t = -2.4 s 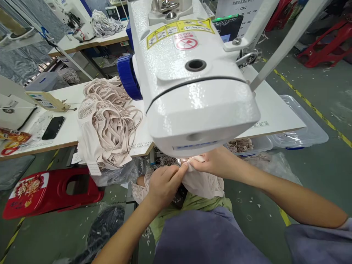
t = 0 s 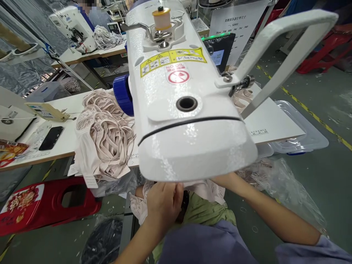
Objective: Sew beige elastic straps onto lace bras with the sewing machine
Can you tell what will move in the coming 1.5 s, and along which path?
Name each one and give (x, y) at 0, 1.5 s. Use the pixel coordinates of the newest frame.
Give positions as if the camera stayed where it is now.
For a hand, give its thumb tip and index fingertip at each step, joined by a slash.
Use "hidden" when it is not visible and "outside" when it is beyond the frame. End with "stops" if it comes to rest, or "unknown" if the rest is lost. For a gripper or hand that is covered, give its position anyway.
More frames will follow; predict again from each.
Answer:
beige lace bra with strap: (205, 189) (188, 208)
left hand: (177, 182)/(177, 181) (175, 192)/(181, 196)
right hand: (193, 166)/(186, 155) (185, 194)/(180, 187)

